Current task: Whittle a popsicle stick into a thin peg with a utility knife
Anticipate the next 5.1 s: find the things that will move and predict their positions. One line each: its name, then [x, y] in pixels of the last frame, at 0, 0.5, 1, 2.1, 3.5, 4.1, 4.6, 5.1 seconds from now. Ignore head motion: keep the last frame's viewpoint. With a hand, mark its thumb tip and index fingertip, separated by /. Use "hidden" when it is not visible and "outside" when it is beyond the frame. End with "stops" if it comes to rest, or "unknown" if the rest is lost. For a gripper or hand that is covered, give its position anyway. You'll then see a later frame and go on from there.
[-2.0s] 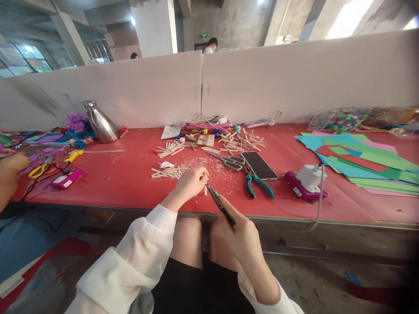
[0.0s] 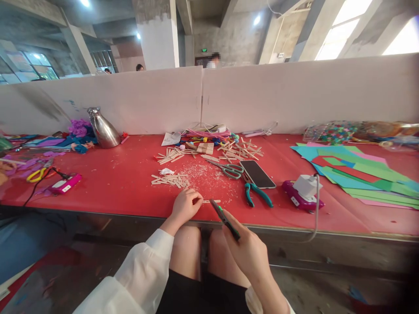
black and green utility knife: [225, 219] [225, 222] [221, 222] [230, 225] [219, 212] [216, 213] [213, 192] [210, 181]
wooden popsicle stick: [209, 201] [210, 201] [210, 202] [207, 202] [207, 196] [207, 195] [200, 181] [193, 176]
left hand: [201, 198]/[203, 202] [203, 201]/[205, 204] [204, 201]/[205, 204] [201, 200]/[201, 202] [209, 183]/[209, 191] [208, 183]/[208, 191] [204, 173]/[202, 179] [195, 166]/[196, 172]
right hand: [227, 226]/[224, 211] [226, 228]/[223, 213] [223, 228]/[222, 216] [230, 232]/[231, 216] [223, 222]/[220, 205] [221, 222]/[218, 204] [218, 200]/[213, 187] [214, 183]/[210, 177]

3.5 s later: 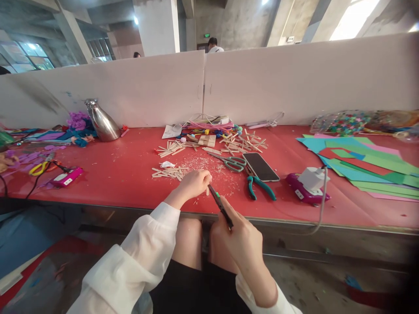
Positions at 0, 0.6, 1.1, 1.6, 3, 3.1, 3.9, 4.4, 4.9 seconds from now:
black and green utility knife: [220, 205] [217, 206] [214, 185] [211, 174] [211, 176] [210, 178] stops
wooden popsicle stick: [208, 188] [208, 187] [201, 174] [194, 169] [195, 168] stops
left hand: [210, 176]/[210, 184] [209, 175]/[209, 184] [205, 165]/[203, 172] [196, 159]/[197, 164] stops
right hand: [224, 215]/[221, 197] [222, 215]/[219, 197] [219, 193]/[214, 180] [215, 176]/[211, 170] [217, 181]/[208, 170] [215, 182]/[208, 171] stops

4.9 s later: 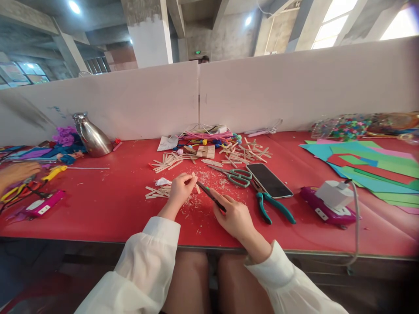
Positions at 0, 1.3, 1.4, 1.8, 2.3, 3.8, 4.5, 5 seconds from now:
black and green utility knife: [211, 196] [210, 197] [210, 197] [212, 196] [213, 198] [226, 190] [221, 175] [222, 176]
wooden popsicle stick: [196, 183] [198, 181] [198, 181] [198, 180] [197, 179] [204, 177] [208, 188] [208, 188]
left hand: [196, 177]/[198, 182] [199, 188]/[203, 182] [198, 188]/[203, 181] [197, 185]/[202, 179] [198, 185]/[201, 174] [203, 184]/[203, 183] [208, 188]/[206, 190] [210, 190]/[207, 194]
right hand: [217, 203]/[210, 189] [215, 207]/[211, 191] [216, 206]/[211, 191] [217, 206]/[212, 190] [218, 205]/[214, 191] [224, 199]/[226, 187] [215, 184]/[219, 186] [212, 187]/[220, 188]

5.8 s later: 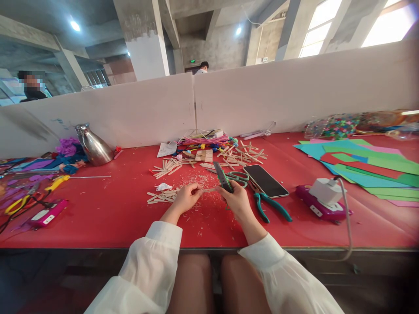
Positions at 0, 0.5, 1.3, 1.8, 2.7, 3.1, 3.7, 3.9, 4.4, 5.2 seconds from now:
black and green utility knife: [224, 179] [221, 202] [219, 206] [216, 208] [216, 209] [214, 207] [211, 210] [213, 209] [212, 209] [221, 208]
right hand: [218, 185]/[220, 184] [224, 208]/[219, 196] [223, 212]/[218, 199] [222, 215]/[215, 203] [222, 215]/[214, 201] [221, 217]/[213, 203] [214, 217]/[209, 210] [216, 217]/[209, 209] [218, 218]/[209, 208] [224, 213]/[219, 202]

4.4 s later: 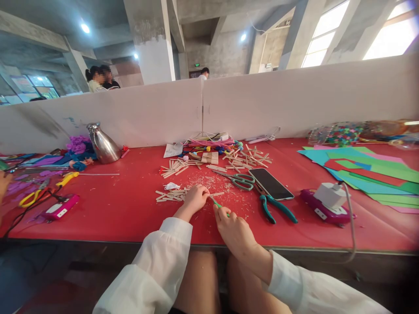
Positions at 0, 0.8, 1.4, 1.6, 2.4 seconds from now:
black and green utility knife: [220, 208] [229, 208] [227, 207] stops
right hand: [226, 216]/[217, 207] [232, 212]/[226, 202] [229, 210]/[224, 201] stops

